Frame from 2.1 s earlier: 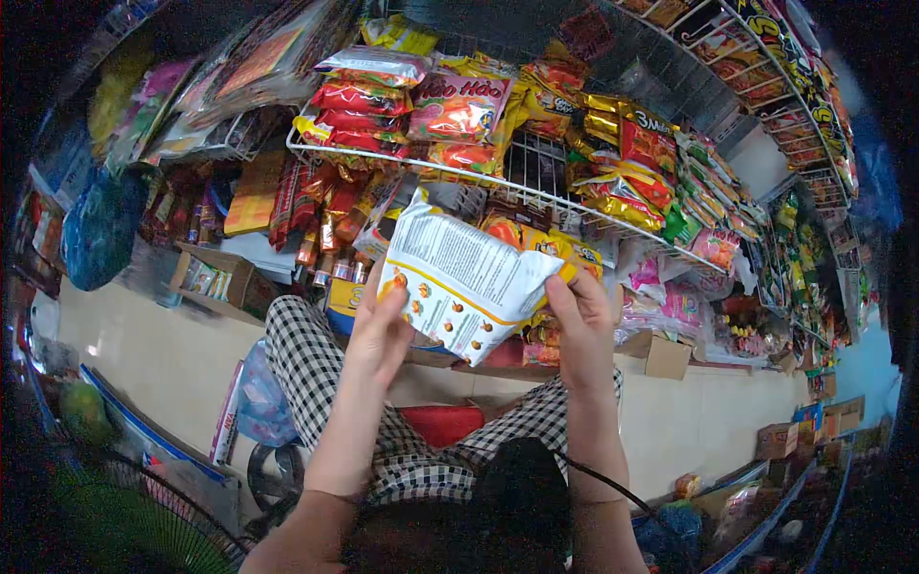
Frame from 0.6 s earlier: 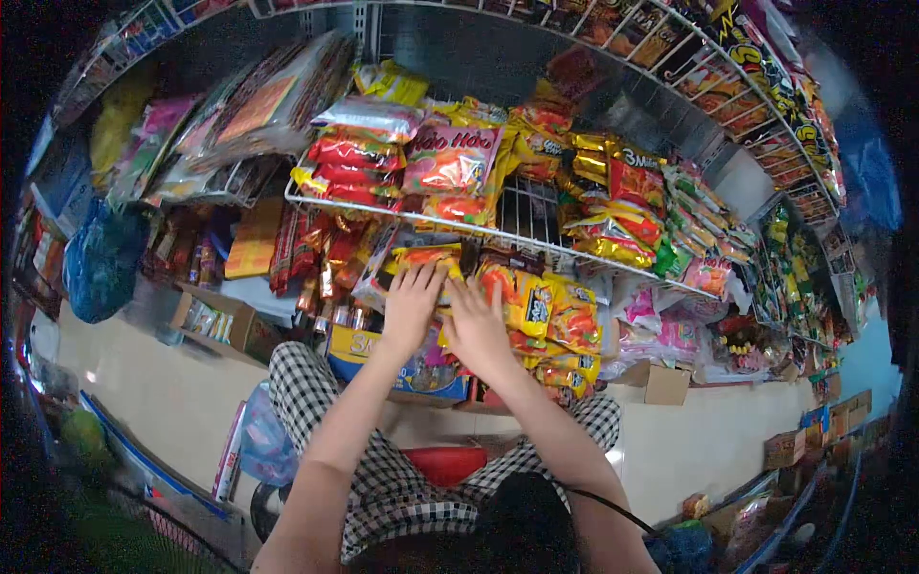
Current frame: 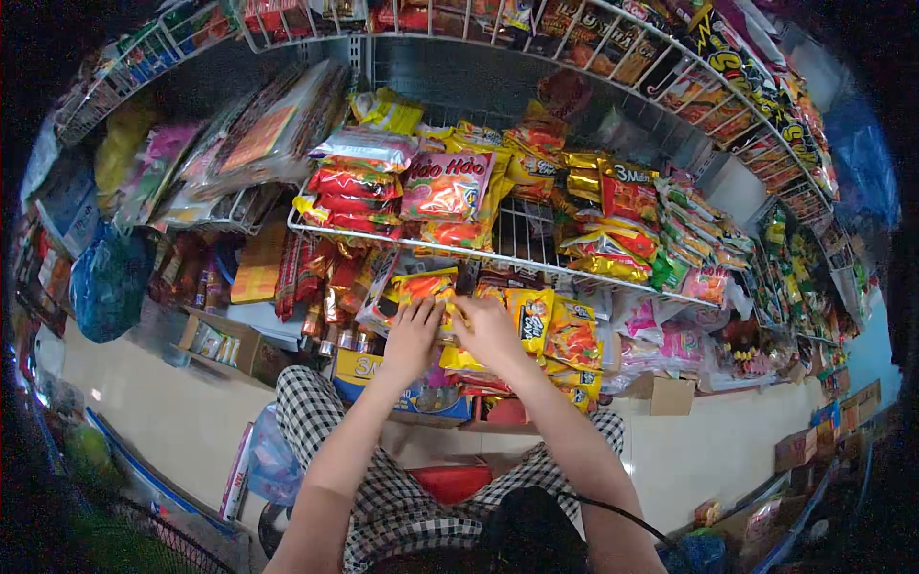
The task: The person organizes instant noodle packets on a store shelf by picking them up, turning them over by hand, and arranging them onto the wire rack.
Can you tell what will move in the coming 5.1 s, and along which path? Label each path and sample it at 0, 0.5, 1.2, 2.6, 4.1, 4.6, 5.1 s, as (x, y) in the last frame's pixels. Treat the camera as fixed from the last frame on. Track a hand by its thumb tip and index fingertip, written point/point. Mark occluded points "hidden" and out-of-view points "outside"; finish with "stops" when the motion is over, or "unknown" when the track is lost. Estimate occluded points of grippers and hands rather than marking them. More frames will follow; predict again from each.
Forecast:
pink Hảo Hảo noodle packet: (447, 187) (445, 173) (378, 113) (364, 132) stops
yellow Gấu Cay noodle packet: (454, 231) (454, 231) (454, 231) (490, 242) (427, 341) (436, 353) (425, 362)
left hand: (433, 338)/(439, 305) (439, 216)/(451, 177) (398, 144)/(414, 110) (477, 257)/(466, 220) (381, 351)/(385, 325) (386, 358)/(405, 337) (381, 367)/(389, 346)
right hand: (457, 318)/(457, 301) (469, 216)/(477, 199) (502, 205)/(494, 193) (562, 263)/(566, 227) (519, 345)/(508, 315) (511, 351)/(498, 331) (468, 375)/(463, 348)

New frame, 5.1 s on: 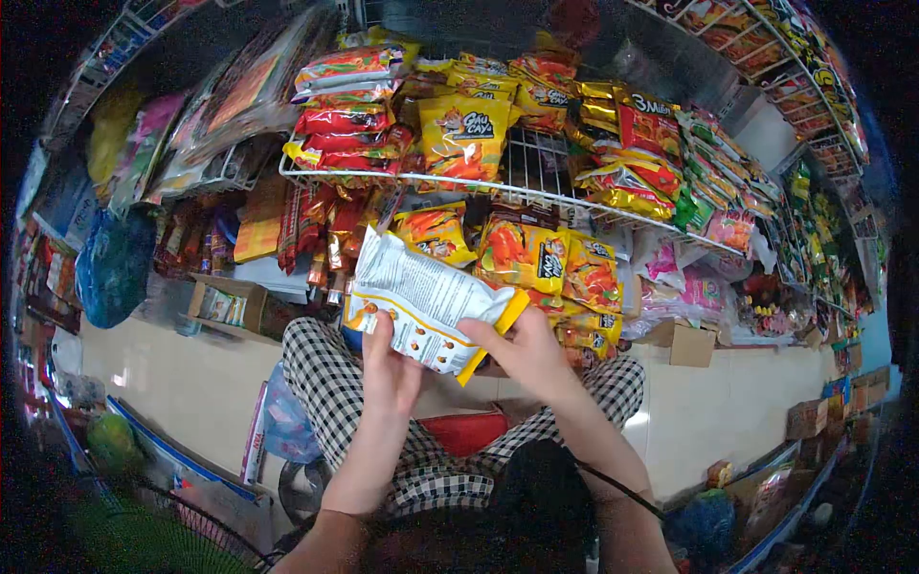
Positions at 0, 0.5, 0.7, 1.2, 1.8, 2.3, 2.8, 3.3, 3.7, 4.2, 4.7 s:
yellow Gấu Cay noodle packet: (428, 306) (419, 316) (442, 284) (469, 239) (495, 235) stops
yellow Gấu Cay noodle packet: (462, 138) (462, 138) (462, 138) (462, 138) (462, 138) (468, 136) (482, 107) (511, 106) (505, 121) (488, 159) (456, 259)
left hand: (379, 314)/(388, 290) (415, 341)/(395, 312) (419, 297)/(404, 263) (472, 261)/(477, 227) (475, 180)/(472, 158) (465, 151)/(449, 131) (523, 144)/(469, 100) (508, 99)/(494, 93) (485, 101)/(480, 102) (442, 176)/(448, 161) (420, 287)/(431, 271)
right hand: (471, 319)/(467, 288) (468, 329)/(470, 295) (499, 290)/(511, 256) (491, 255)/(497, 228) (520, 132)/(514, 135) (495, 150)/(512, 147) (534, 119)/(517, 130) (577, 115)/(566, 114) (560, 139)/(541, 133) (570, 181)/(556, 164) (542, 250)/(525, 245)

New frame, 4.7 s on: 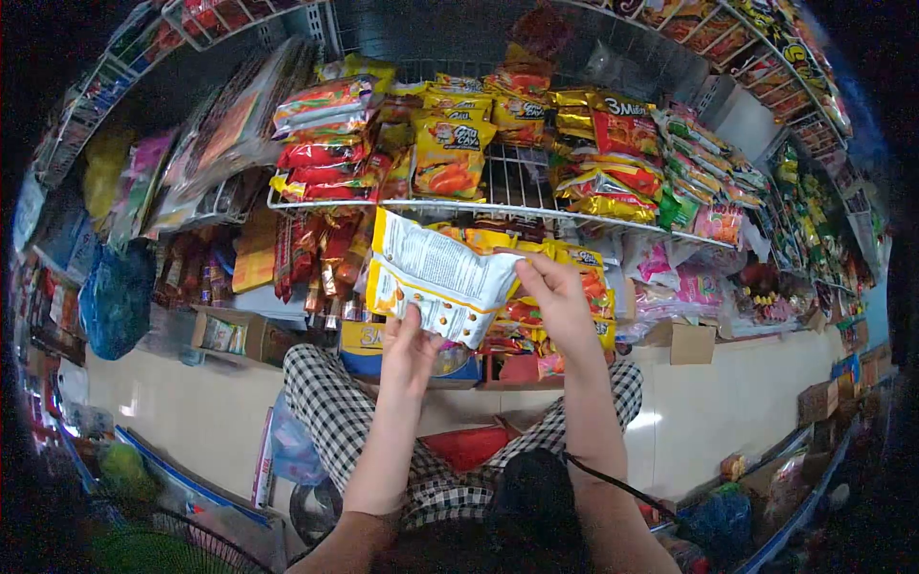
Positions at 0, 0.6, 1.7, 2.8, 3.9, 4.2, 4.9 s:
yellow Gấu Cay noodle packet: (438, 280) (437, 293) (591, 267) (596, 271) (565, 278) stops
yellow Gấu Cay noodle packet: (451, 155) (451, 155) (451, 155) (451, 155) (468, 157) (467, 136) (455, 281)
left hand: (406, 309)/(416, 293) (397, 312)/(408, 299) (548, 287)/(565, 280) (572, 303)/(580, 275) (465, 162)/(427, 133) (446, 154)/(454, 150) (387, 300)/(414, 278)
right hand: (517, 265)/(502, 262) (513, 285)/(496, 275) (644, 277)/(646, 257) (622, 285)/(630, 272) (489, 157)/(494, 146) (482, 201)/(484, 173) (522, 285)/(522, 275)

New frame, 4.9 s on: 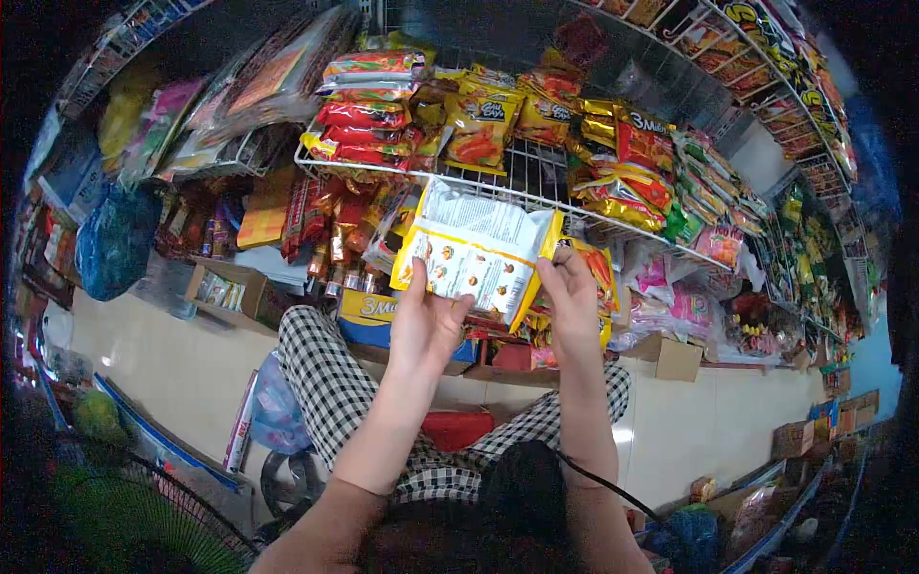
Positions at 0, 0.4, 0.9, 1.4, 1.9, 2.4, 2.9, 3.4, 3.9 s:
yellow Gấu Cay noodle packet: (475, 254) (492, 252) (490, 255) (510, 264) (523, 267) (535, 289) (557, 249) (534, 242) (533, 239)
left hand: (411, 260)/(438, 244) (424, 263)/(444, 251) (415, 267)/(430, 251) (427, 271)/(450, 253) (447, 287)/(437, 270) (444, 259)/(495, 275) (499, 244)/(499, 233) (508, 236)/(503, 204) (522, 258)/(524, 236)
right hand: (542, 262)/(542, 254) (559, 275)/(560, 267) (566, 276)/(564, 272) (597, 276)/(599, 274) (609, 270)/(607, 274) (614, 309)/(617, 304) (602, 257)/(596, 250) (544, 253)/(551, 226) (544, 255)/(552, 226)

